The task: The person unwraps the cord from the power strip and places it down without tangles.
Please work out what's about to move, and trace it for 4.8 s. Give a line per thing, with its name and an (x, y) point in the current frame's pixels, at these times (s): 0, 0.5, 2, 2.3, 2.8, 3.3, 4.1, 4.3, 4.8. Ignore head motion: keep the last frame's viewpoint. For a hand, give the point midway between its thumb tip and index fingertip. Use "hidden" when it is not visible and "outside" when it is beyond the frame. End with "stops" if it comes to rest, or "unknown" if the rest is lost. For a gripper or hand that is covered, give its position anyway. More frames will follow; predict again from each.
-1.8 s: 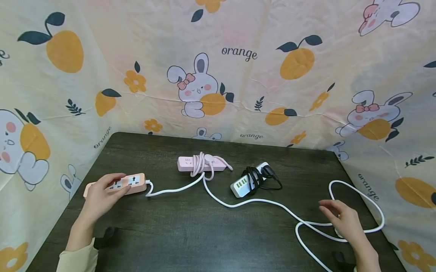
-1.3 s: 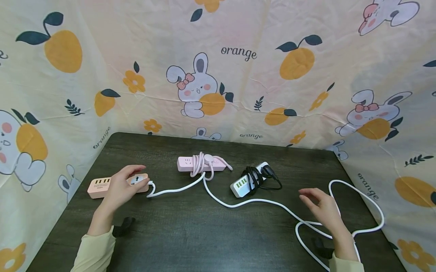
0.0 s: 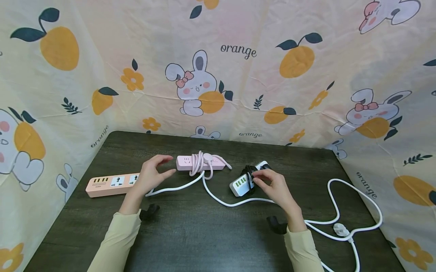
left hand: (172, 165) (177, 163) (186, 161) (187, 163) (186, 165) (182, 163) (184, 158) (185, 159) (190, 165)
right hand: (253, 178) (236, 175) (223, 172) (224, 173) (224, 174) (224, 170) (229, 159) (230, 155) (227, 154)

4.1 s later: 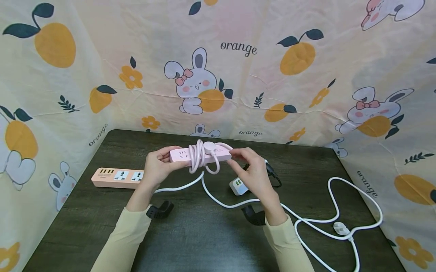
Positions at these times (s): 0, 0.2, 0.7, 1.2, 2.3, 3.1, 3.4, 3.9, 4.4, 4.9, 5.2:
pink power strip with cord: (200, 155) (202, 155) (208, 161) (211, 165) (214, 170) (209, 162) (205, 158) (209, 164) (203, 159) (201, 153) (207, 158)
left hand: (183, 156) (185, 157) (190, 163) (193, 167) (196, 172) (191, 165) (186, 162) (187, 167) (184, 163) (179, 159) (184, 162)
right hand: (229, 157) (230, 154) (227, 153) (221, 160) (220, 170) (227, 166) (236, 175) (258, 156) (288, 148) (255, 183) (253, 170)

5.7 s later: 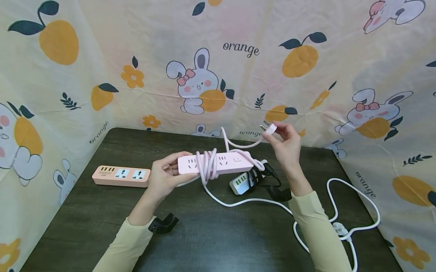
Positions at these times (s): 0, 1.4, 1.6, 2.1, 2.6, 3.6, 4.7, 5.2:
pink power strip with cord: (214, 163) (200, 152) (202, 153) (203, 154) (204, 154) (205, 154) (209, 158) (208, 162)
left hand: (192, 166) (177, 158) (178, 158) (180, 158) (180, 158) (181, 158) (184, 162) (183, 164)
right hand: (268, 129) (301, 196) (295, 205) (291, 218) (286, 226) (225, 181) (258, 154) (269, 147)

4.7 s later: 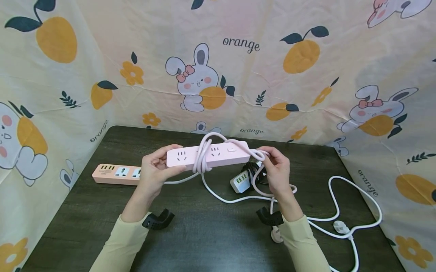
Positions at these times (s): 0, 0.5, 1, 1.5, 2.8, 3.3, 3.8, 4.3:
pink power strip with cord: (208, 156) (207, 159) (206, 157) (202, 153) (197, 153) (189, 146) (186, 144) (186, 145)
left hand: (182, 159) (181, 161) (181, 160) (179, 156) (172, 157) (165, 151) stops
right hand: (258, 152) (269, 145) (264, 171) (254, 207) (306, 162) (323, 188) (314, 205) (292, 214)

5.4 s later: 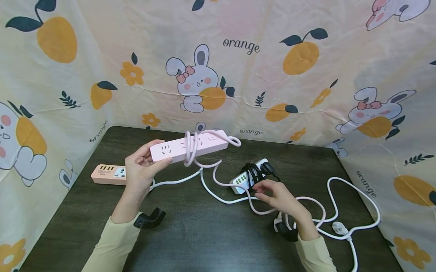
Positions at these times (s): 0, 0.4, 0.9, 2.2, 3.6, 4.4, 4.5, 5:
pink power strip with cord: (189, 147) (190, 147) (189, 147) (194, 154) (195, 155) (165, 142) (159, 144) (129, 164)
left hand: (166, 152) (166, 152) (165, 152) (168, 156) (169, 157) (141, 148) (134, 149) (102, 166)
right hand: (253, 194) (221, 184) (219, 164) (256, 154) (282, 143) (333, 169) (341, 170) (357, 173)

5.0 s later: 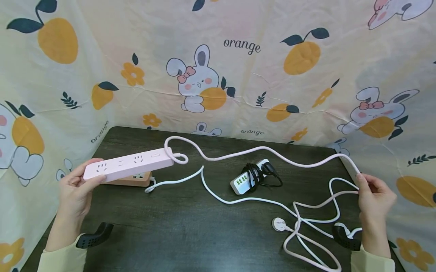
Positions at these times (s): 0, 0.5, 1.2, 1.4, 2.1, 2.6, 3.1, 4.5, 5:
pink power strip with cord: (129, 165) (93, 181) (98, 214) (102, 220) (115, 226) (119, 232) (122, 235) (140, 230) (140, 230)
left hand: (103, 167) (64, 186) (67, 220) (72, 227) (88, 231) (92, 240) (97, 247) (143, 201) (175, 191)
right hand: (359, 174) (355, 178) (317, 198) (306, 210) (280, 234) (273, 241) (271, 245) (280, 214) (279, 203)

